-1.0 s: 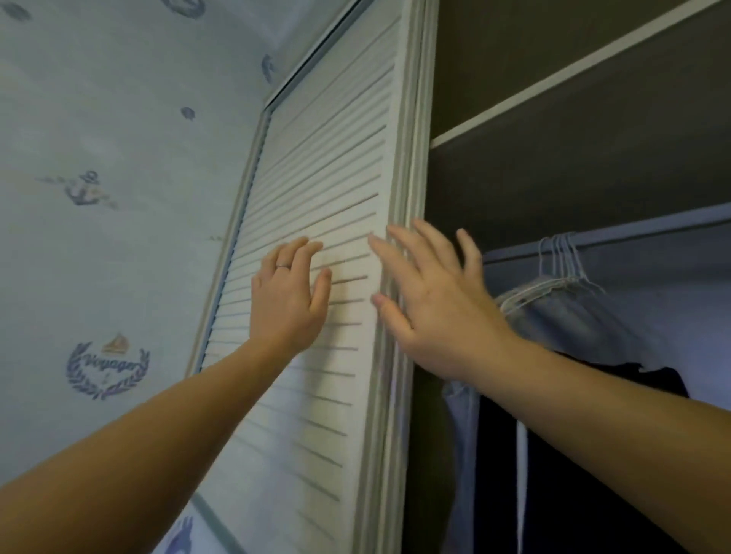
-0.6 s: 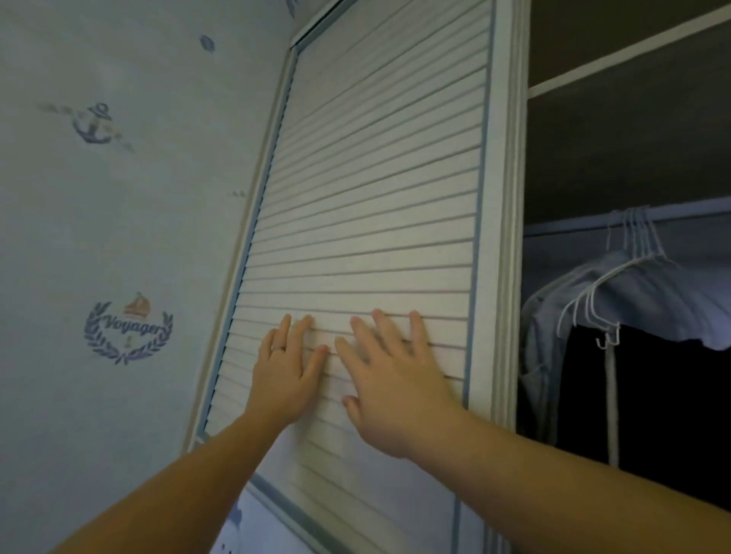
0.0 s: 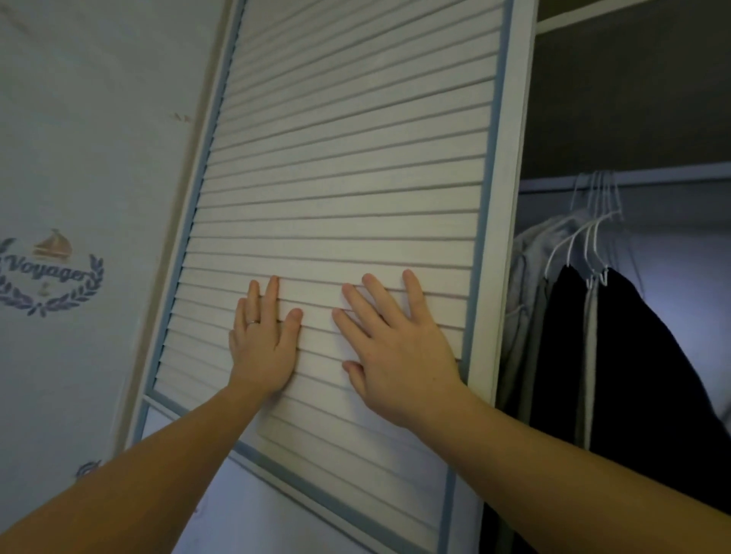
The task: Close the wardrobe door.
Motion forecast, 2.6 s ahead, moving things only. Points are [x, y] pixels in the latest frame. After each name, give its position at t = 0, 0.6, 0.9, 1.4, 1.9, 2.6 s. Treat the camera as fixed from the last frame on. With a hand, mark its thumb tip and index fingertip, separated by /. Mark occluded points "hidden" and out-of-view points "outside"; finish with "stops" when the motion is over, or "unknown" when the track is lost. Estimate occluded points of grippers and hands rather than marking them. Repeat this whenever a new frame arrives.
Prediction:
white louvered sliding wardrobe door: [320, 280] [408, 294] [496, 311] [727, 365] outside outside
left hand: [291, 310]/[272, 277] [366, 327]/[337, 288] [446, 345]/[404, 298] [647, 391]/[570, 323] outside outside
right hand: [339, 358]/[336, 298] [450, 391]/[440, 324] [568, 424]/[543, 341] outside outside outside

